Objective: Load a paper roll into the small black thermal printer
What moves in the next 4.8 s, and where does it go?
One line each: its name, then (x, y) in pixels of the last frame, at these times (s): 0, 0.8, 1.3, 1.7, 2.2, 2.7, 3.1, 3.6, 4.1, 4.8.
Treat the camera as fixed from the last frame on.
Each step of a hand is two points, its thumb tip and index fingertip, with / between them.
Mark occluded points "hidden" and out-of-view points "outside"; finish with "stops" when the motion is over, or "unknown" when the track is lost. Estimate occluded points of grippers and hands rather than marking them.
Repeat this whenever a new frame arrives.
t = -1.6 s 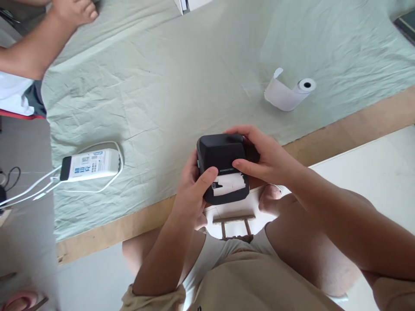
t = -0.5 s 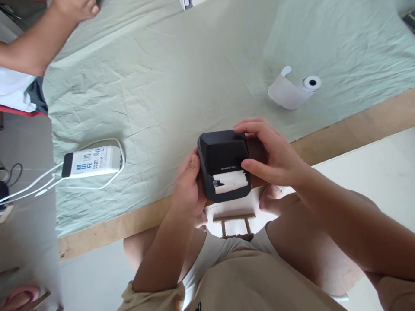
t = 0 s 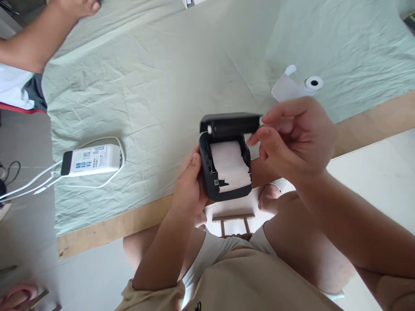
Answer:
white paper roll with wide black core: (228, 159) (297, 96) (268, 110) (267, 113) stops
white paper roll with narrow core: (305, 87) (305, 87) (305, 87) (305, 87) (301, 92) (307, 91) (349, 68) (228, 154) (228, 164) hidden
left hand: (205, 142)/(211, 152) (207, 147)/(214, 147) (208, 147)/(216, 147) (208, 147)/(216, 152) (209, 147)/(216, 149) (209, 146)/(216, 152) (215, 152)/(216, 149) (217, 154)/(215, 146) (234, 171)/(210, 142) (224, 159)/(215, 144)
right hand: (251, 129)/(250, 128) (278, 99)/(275, 91) (253, 120)/(261, 104) (281, 103)/(285, 92) (294, 108)/(295, 83) (297, 107)/(306, 69) (316, 88)/(360, 36) (241, 151)/(238, 159) (252, 155)/(250, 142) (235, 162)/(238, 131)

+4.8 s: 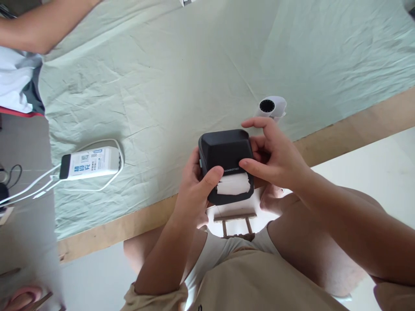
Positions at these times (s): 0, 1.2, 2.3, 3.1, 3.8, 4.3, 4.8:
white paper roll with narrow core: hidden hidden hidden hidden (232, 163) (346, 79) (298, 99)
right hand: (236, 163)/(238, 131) (235, 174)/(230, 132) (243, 169)/(233, 128) (244, 178)/(243, 135) (237, 165)/(225, 152) (320, 82)/(327, 77) (288, 108)/(292, 76)

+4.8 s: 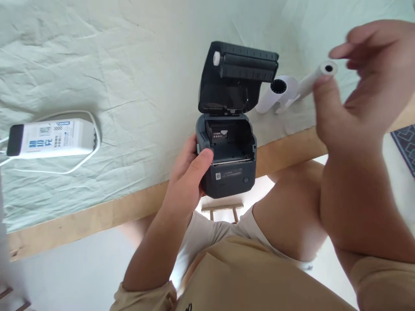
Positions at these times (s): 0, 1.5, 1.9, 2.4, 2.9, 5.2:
white paper roll with wide black core: (274, 93) (233, 143) (227, 147) (229, 151) hidden hidden
left hand: (214, 140)/(215, 131) (211, 141)/(218, 133) (228, 152)/(217, 135) (232, 160)/(214, 136) (230, 167)/(212, 136) (221, 143)/(221, 134)
right hand: (298, 91)/(312, 48) (241, 140)/(238, 155) (228, 185)/(228, 183) (242, 194)/(243, 186) unknown

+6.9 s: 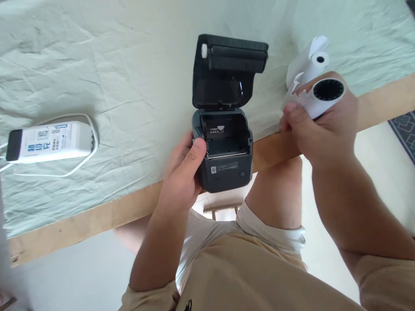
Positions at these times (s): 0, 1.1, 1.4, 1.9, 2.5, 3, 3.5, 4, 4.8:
white paper roll with wide black core: (316, 98) (277, 100) stops
white paper roll with narrow core: (309, 66) (311, 74) (315, 75) (319, 80) (244, 128) (227, 144) (227, 149) (226, 147) (225, 144)
left hand: (205, 132)/(217, 136) (203, 131)/(218, 131) (203, 132)/(218, 129) (204, 132)/(218, 130) (207, 133)/(216, 134) (207, 130)/(218, 135) (234, 153)/(200, 114) (235, 161)/(196, 113) (236, 155)/(201, 113)
right hand: (276, 110)/(286, 106) (297, 87)/(305, 67) (299, 88)/(307, 58) (294, 90)/(303, 62) (241, 139)/(228, 126) (235, 142)/(233, 155) (260, 149)/(257, 124) (219, 143)/(220, 79) (236, 159)/(232, 155)

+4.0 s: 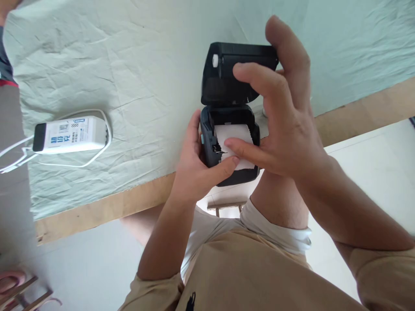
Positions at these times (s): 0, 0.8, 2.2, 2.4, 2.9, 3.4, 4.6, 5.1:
white paper roll with narrow core: (233, 141) (231, 138) hidden hidden hidden hidden (224, 140) (296, 101)
left hand: (242, 155)/(203, 108) (242, 149)/(208, 107) (226, 137)/(223, 124) (225, 135)/(223, 123) (221, 136)/(222, 125) (217, 136)/(219, 120) (194, 121)/(212, 129) (210, 127)/(222, 123)
right hand: (225, 136)/(229, 72) (243, 153)/(238, 149) (240, 136)/(267, 132) (238, 137)/(267, 133) (236, 148)/(265, 139) (236, 148)/(267, 136) (258, 111)/(288, 119) unknown

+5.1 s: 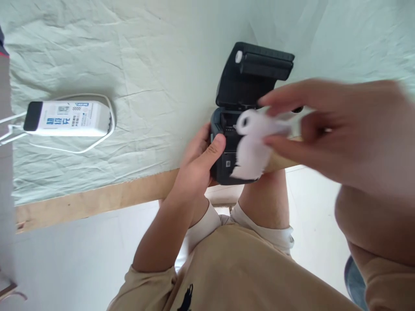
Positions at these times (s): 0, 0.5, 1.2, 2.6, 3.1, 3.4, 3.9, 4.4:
white paper roll with wide black core: (291, 107) (291, 107) (281, 113) (265, 123) (241, 137) (240, 144) (239, 145) hidden
white paper roll with narrow core: (306, 114) (354, 93) (330, 86) stops
left hand: (224, 128)/(232, 126) (225, 124)/(233, 124) (225, 124)/(233, 122) (226, 125)/(232, 125) (227, 125)/(231, 128) (233, 135)/(229, 130) (239, 153)/(230, 128) (240, 148)/(230, 130)

